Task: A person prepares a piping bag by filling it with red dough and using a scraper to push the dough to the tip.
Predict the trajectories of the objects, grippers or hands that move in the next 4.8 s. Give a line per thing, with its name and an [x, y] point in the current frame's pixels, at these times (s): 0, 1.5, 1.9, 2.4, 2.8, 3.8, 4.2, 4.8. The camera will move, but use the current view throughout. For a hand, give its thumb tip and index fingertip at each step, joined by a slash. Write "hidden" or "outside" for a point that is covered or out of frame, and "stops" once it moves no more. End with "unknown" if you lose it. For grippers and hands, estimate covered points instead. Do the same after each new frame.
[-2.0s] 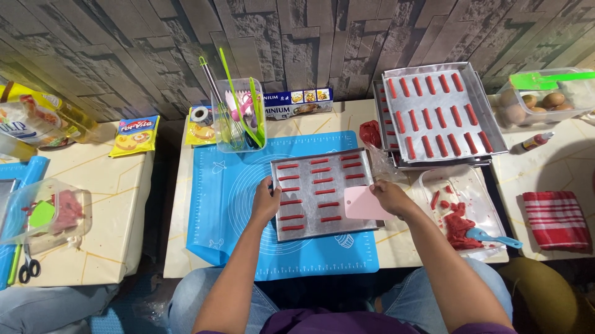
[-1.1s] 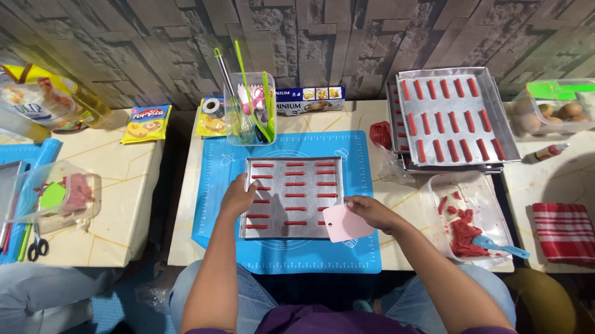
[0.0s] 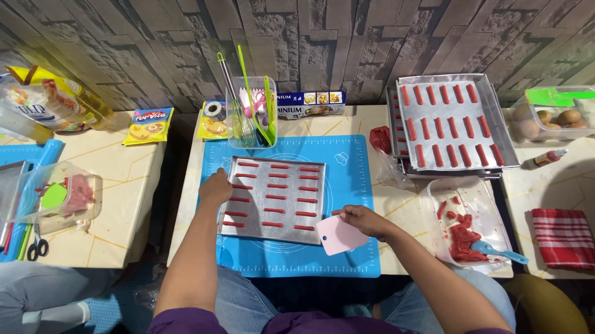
metal baking tray with red dough strips: [275, 199] [239, 193] [228, 193] [226, 193] [235, 208] [241, 212] [245, 210] [254, 211]
left hand: [227, 182]/[227, 180] [189, 184]/[188, 184] [178, 185]/[179, 185] [181, 189]/[172, 178] [190, 181]/[197, 169] [182, 211]/[185, 202] [178, 206]/[190, 196] [197, 194]/[193, 182]
right hand: [341, 214]/[342, 225] [347, 206]/[349, 217] stops

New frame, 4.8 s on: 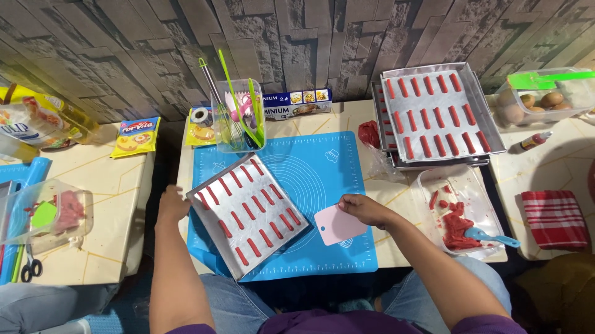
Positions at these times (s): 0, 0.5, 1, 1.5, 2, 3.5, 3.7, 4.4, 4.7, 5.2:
metal baking tray with red dough strips: [247, 215] [243, 214] [232, 205] [219, 200] [215, 200] stops
pink plastic dough scraper: [340, 224] [340, 223] [340, 223] [340, 222] [339, 222] [339, 199] [336, 204] [318, 190] [311, 169] [311, 146]
left hand: [188, 202]/[183, 191] [196, 208]/[191, 195] [191, 200]/[187, 197] [176, 191]/[176, 187] [175, 195]/[174, 190] [282, 208]/[288, 198] [292, 215]/[297, 204] [295, 231]/[296, 205] [292, 228]/[297, 204] [287, 234]/[297, 205]
right hand: [339, 203]/[343, 215] [339, 204]/[342, 215] [339, 203]/[342, 214] [339, 203]/[343, 214] [339, 201]/[342, 213] [350, 194]/[348, 192] [344, 209]/[340, 201] [324, 190]/[316, 186] [318, 168]/[311, 165] [319, 145]/[315, 140]

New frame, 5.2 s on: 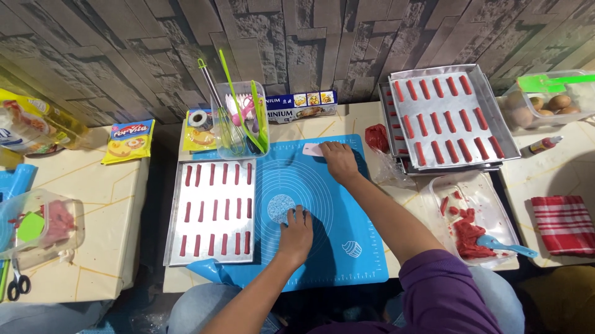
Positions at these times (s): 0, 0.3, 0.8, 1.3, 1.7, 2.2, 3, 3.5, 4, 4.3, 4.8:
pink plastic dough scraper: [319, 150] [300, 165] [284, 160] [308, 163] [349, 185] [369, 177] [368, 184] [376, 178] [381, 165] [379, 167] [379, 175]
left hand: [296, 245]/[306, 214] [300, 244]/[306, 214] [304, 235]/[307, 213] [299, 242]/[307, 213] [298, 242]/[308, 212] [305, 241]/[306, 214] stops
right hand: [327, 150]/[322, 145] [308, 166]/[302, 161] [291, 158]/[287, 155] [318, 165]/[312, 159] [362, 184]/[357, 180] [377, 184]/[368, 169] [377, 193]/[370, 180] [384, 185]/[379, 160] [381, 181]/[377, 171] [383, 183]/[379, 174] [381, 193]/[379, 191]

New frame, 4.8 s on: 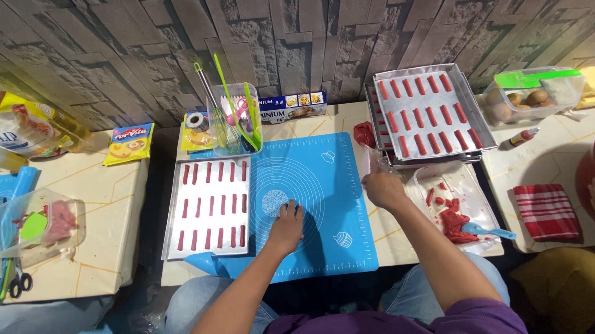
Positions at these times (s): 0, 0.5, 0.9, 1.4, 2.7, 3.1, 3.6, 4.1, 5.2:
pink plastic dough scraper: [365, 167] [371, 186] [383, 209] stops
clear piping bag with red dough: [367, 140] [367, 140] [367, 140] [367, 143] [296, 195] [287, 188] [298, 185] [333, 205] [328, 201]
left hand: [301, 236]/[299, 209] [300, 236]/[300, 209] [301, 236]/[299, 209] [301, 236]/[299, 209] [299, 190]/[315, 199] [296, 192]/[305, 195] [307, 194]/[308, 211] [337, 223]/[336, 236] [332, 220]/[331, 236]
right hand: [369, 187]/[368, 185] [371, 197]/[374, 198] [375, 204]/[379, 205] [359, 180]/[361, 162] [307, 226]/[299, 203] [311, 240]/[297, 221] [316, 198]/[316, 201] [324, 186]/[321, 179] [311, 206]/[321, 203]

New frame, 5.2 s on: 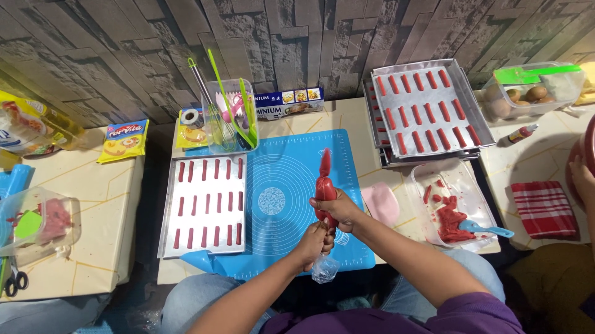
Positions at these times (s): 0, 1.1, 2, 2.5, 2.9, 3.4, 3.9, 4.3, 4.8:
clear piping bag with red dough: [325, 198] [334, 202] [340, 201] [326, 187] [323, 187] [327, 190] [329, 194] stops
left hand: [329, 217]/[328, 233] [338, 226]/[335, 242] [341, 231]/[337, 245] [328, 217]/[327, 234] [329, 216]/[330, 236] [329, 222]/[332, 237] [329, 227]/[333, 241] stops
right hand: [307, 203]/[318, 199] [310, 194]/[319, 191] [320, 177]/[327, 184] [313, 184]/[314, 186] [308, 199]/[312, 196] [309, 196]/[319, 201] [309, 199]/[319, 191] [313, 199]/[319, 182] [312, 192]/[319, 185]

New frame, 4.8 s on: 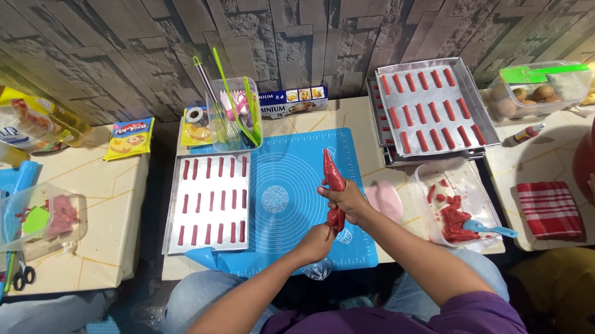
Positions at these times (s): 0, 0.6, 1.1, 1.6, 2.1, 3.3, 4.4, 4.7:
clear piping bag with red dough: [337, 191] [339, 191] [342, 190] [323, 187] [327, 185] [321, 193] stops
left hand: [332, 227]/[334, 240] [333, 231]/[333, 243] [334, 230]/[335, 242] [322, 214]/[329, 222] [325, 213]/[323, 220] [315, 203]/[320, 214] [324, 207]/[331, 220] [321, 210]/[326, 220]
right hand: [316, 190]/[323, 184] [317, 188]/[328, 182] [320, 183]/[328, 181] [312, 195]/[311, 187] [316, 191]/[319, 177] [322, 202]/[318, 212] [323, 205]/[325, 218] [321, 201]/[321, 213]

